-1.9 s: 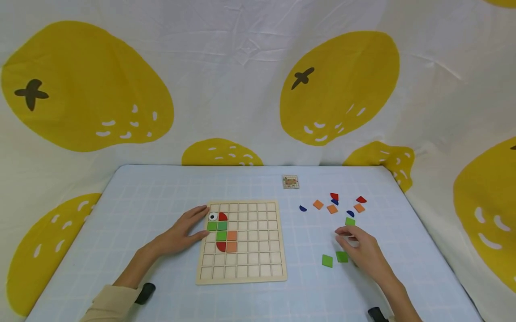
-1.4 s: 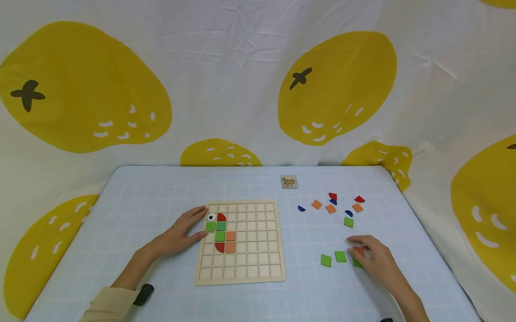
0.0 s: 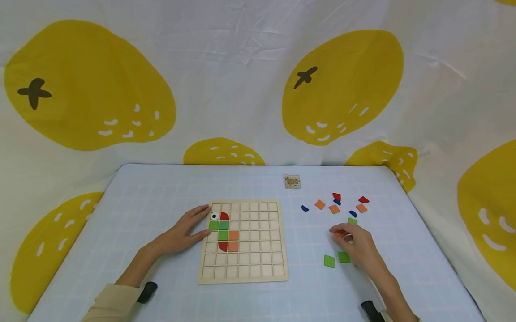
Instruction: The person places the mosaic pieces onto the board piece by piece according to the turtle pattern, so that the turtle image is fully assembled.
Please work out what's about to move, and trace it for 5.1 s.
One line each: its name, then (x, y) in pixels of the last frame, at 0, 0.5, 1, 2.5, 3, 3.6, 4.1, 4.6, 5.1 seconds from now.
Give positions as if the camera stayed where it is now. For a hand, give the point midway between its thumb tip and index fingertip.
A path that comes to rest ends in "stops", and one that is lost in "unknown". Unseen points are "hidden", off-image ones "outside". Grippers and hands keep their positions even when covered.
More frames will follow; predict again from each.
orange square tile: (337, 235) (310, 228) (285, 227) (248, 234) stops
right hand: (333, 237) (307, 229) (283, 228) (247, 236) (244, 235) (242, 236) (246, 236) (267, 241) (295, 239)

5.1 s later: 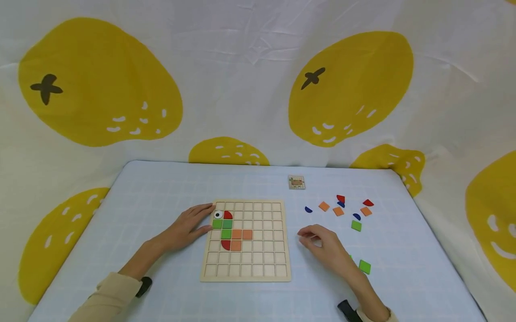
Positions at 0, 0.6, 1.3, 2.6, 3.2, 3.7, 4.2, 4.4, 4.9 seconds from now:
green square tile: (349, 258) (349, 258) (346, 258) (316, 235) (286, 229) (262, 236) (248, 243) stops
right hand: (298, 240) (328, 245) (341, 261) (315, 237) (287, 231) (262, 237) (247, 245) stops

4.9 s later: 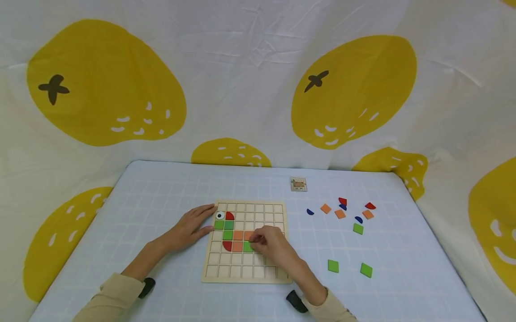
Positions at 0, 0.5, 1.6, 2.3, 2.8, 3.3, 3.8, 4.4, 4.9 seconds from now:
green square tile: (333, 266) (333, 266) (333, 266) (334, 265) (330, 261) (314, 247) (297, 237) (276, 232) (261, 235)
right hand: (249, 248) (263, 243) (321, 251) (329, 268) (323, 264) (312, 247) (295, 238) (275, 234) (262, 236)

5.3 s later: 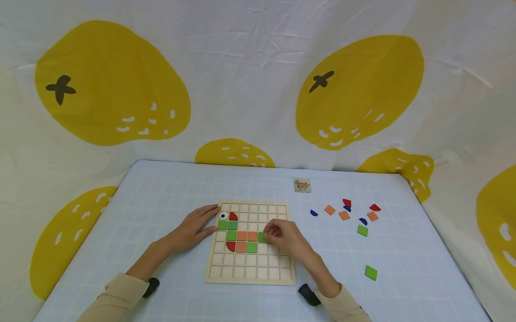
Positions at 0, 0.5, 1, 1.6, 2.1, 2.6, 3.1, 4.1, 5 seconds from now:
orange square tile: (329, 210) (329, 210) (329, 210) (329, 210) (329, 210) (329, 210) (330, 210) (324, 217) (304, 226)
right hand: (262, 238) (262, 238) (266, 237) (287, 231) (309, 221) (323, 210) (327, 210) (323, 216) (303, 227)

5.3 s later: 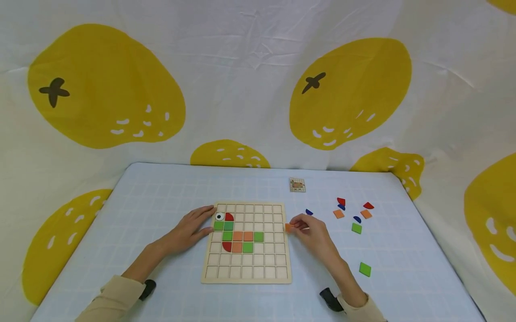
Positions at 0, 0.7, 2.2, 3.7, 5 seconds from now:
orange square tile: (289, 228) (265, 237) (258, 247) stops
right hand: (290, 229) (264, 239) (260, 246) (313, 215) (334, 215)

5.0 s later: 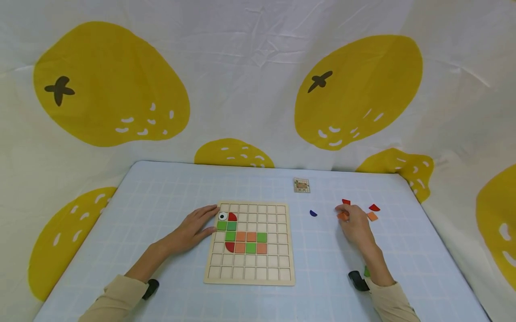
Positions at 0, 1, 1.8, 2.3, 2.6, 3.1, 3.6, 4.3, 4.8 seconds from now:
orange square tile: (343, 216) (323, 223) (287, 229) (274, 236) stops
right hand: (338, 217) (317, 221) (286, 228) (273, 236) (271, 237) (271, 239) (281, 237) (313, 237) (339, 245)

